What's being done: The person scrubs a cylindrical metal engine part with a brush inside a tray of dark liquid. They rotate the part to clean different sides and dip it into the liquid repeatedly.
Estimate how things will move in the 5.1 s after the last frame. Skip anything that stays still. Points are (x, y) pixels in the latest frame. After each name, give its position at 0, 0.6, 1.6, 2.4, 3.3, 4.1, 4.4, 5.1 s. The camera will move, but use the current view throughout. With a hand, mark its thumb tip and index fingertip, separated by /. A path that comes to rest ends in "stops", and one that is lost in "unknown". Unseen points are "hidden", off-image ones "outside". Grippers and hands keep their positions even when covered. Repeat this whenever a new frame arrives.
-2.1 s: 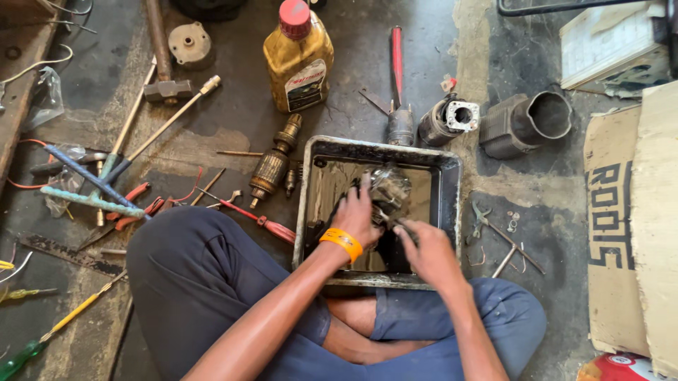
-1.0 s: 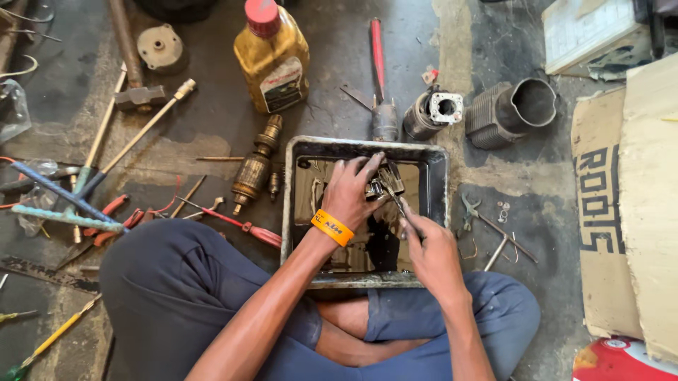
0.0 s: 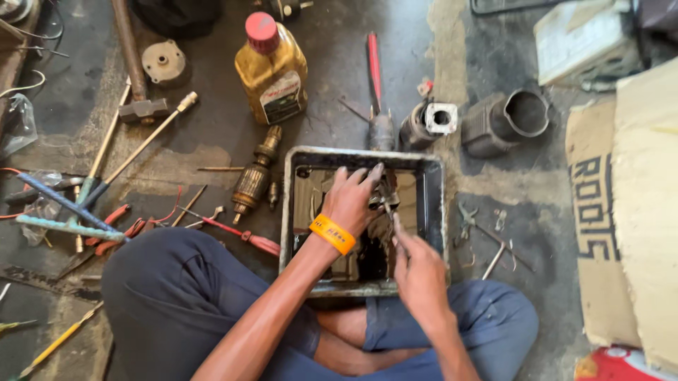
cylindrical metal engine housing: (380, 195) (378, 198) (357, 195) (347, 194) (350, 204) (348, 204) (354, 203) (360, 205)
small cleaning brush: (396, 223) (396, 222) (415, 228) (385, 236) (387, 219) (386, 237) (387, 210) (393, 227)
left hand: (379, 206)/(379, 164) (369, 206)/(378, 164) (363, 198)/(360, 164) (357, 220)/(337, 171) (353, 224)/(349, 177) (353, 217)/(340, 184) (351, 221)/(353, 180) (370, 243)/(344, 182)
right hand: (407, 241)/(404, 221) (404, 241)/(403, 224) (408, 242)/(405, 223) (393, 247)/(390, 231) (395, 237)/(394, 213) (392, 246)/(390, 233) (390, 244)/(390, 227) (401, 240)/(399, 217)

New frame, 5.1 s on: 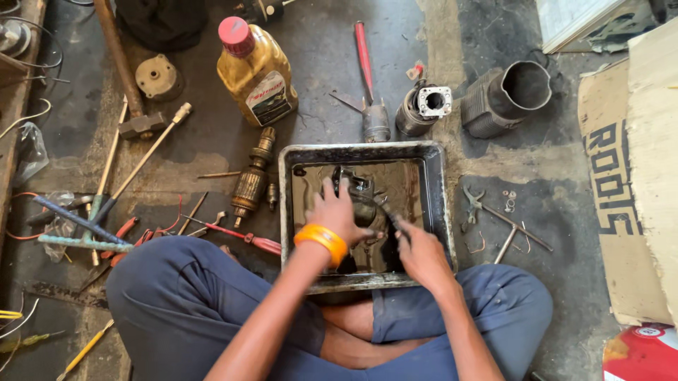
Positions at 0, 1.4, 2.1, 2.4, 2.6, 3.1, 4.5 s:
cylindrical metal engine housing: (358, 199) (361, 186) (358, 189) (360, 187) (364, 187) (366, 187) (369, 196)
small cleaning brush: (393, 219) (410, 199) (384, 242) (404, 225) (371, 197) (360, 212) (382, 190)
left hand: (370, 237)/(340, 178) (349, 215)/(345, 164) (362, 191)/(342, 161) (352, 215)/(344, 164) (359, 209)/(340, 164) (361, 208)/(342, 165) (366, 224)/(366, 180)
right hand: (401, 232)/(399, 209) (416, 221)/(418, 207) (390, 249)/(388, 236) (407, 239)/(406, 223) (386, 225)/(381, 199) (371, 222)/(363, 197) (397, 222)/(395, 209)

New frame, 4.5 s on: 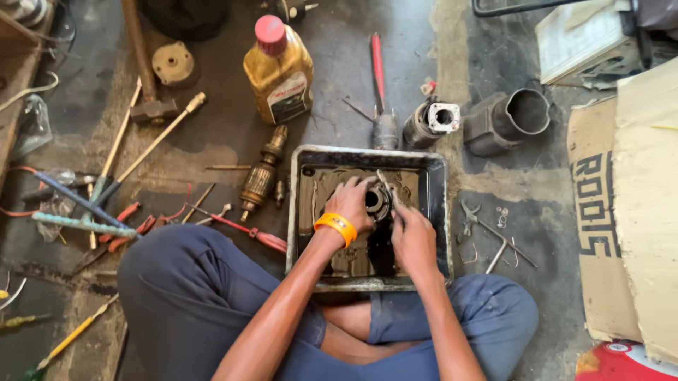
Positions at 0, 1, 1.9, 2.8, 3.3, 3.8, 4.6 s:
cylindrical metal engine housing: (375, 200) (374, 204) (380, 199) (378, 194) (392, 197) (396, 204) (397, 196)
small cleaning brush: (390, 195) (401, 216) (417, 224) (396, 246) (434, 240) (401, 231) (401, 229)
left hand: (370, 227)/(373, 185) (368, 222)/(366, 178) (376, 219)/(368, 174) (374, 180)/(358, 176) (370, 214)/(383, 168) (370, 212)/(398, 177) (373, 206)/(401, 177)
right hand: (403, 226)/(401, 214) (404, 231)/(407, 219) (417, 233)/(423, 219) (404, 255)/(403, 241) (443, 259)/(439, 234) (406, 236)/(396, 216) (406, 242)/(395, 234)

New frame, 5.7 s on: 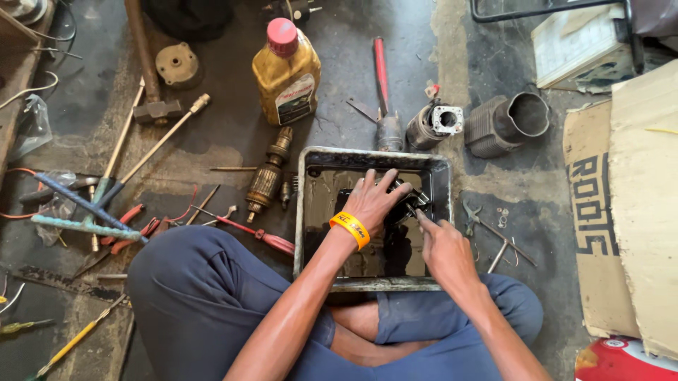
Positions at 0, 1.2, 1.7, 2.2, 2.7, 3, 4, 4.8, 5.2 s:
small cleaning brush: (418, 216) (410, 240) (404, 240) (421, 234) (398, 244) (407, 241) (399, 236) (393, 240) (402, 243)
right hand: (421, 234)/(416, 216) (411, 258)/(407, 243) (417, 264)/(410, 249) (417, 251)/(416, 237) (403, 245)/(399, 234) (409, 243)/(408, 233) (405, 247)/(400, 235) (400, 243)/(399, 229) (412, 240)/(415, 224)

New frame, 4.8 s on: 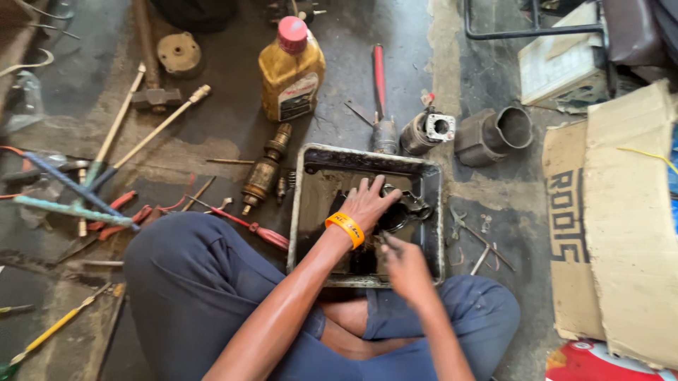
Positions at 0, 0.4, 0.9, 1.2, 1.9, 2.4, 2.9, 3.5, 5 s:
cylindrical metal engine housing: (400, 210) (401, 211) (406, 201) (415, 195) (386, 196) (357, 191) (358, 188) (371, 191) (377, 193)
small cleaning brush: (383, 244) (392, 247) (407, 246) (403, 244) (408, 240) (384, 241) (383, 247) (378, 233) (399, 236)
left hand: (369, 220)/(397, 193) (374, 209)/(397, 192) (413, 216)/(392, 181) (422, 214)/(408, 177) (394, 209)/(381, 181) (364, 166)/(330, 149) (368, 169)/(344, 154) (388, 185)/(375, 170) (394, 194)/(385, 177)
right hand: (390, 248)/(389, 234) (402, 245)/(405, 230) (409, 254)/(404, 244) (412, 252)/(408, 254) (411, 245)/(407, 234) (391, 252)/(392, 243) (389, 257)/(392, 246) (383, 238)/(376, 224) (398, 258)/(394, 243)

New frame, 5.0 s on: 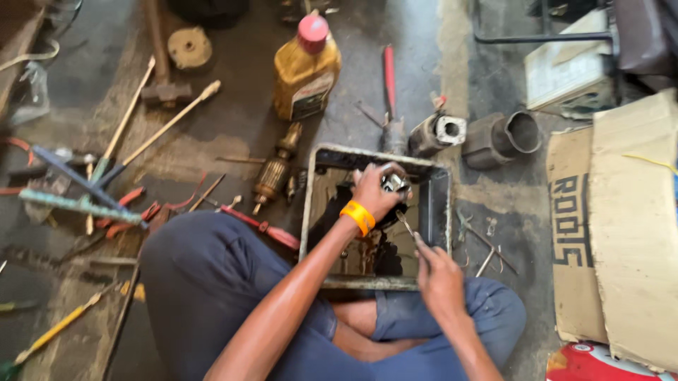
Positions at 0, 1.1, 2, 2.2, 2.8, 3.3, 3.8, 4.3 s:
small cleaning brush: (413, 235) (392, 243) (398, 245) (391, 244) (402, 253) (411, 250) (388, 247) (390, 250)
right hand: (413, 257)/(409, 242) (395, 248)/(391, 242) (397, 250)/(393, 240) (399, 241)/(399, 232) (403, 265)/(399, 250) (406, 253)/(405, 241) (398, 245)/(392, 236) (401, 247)/(401, 233)

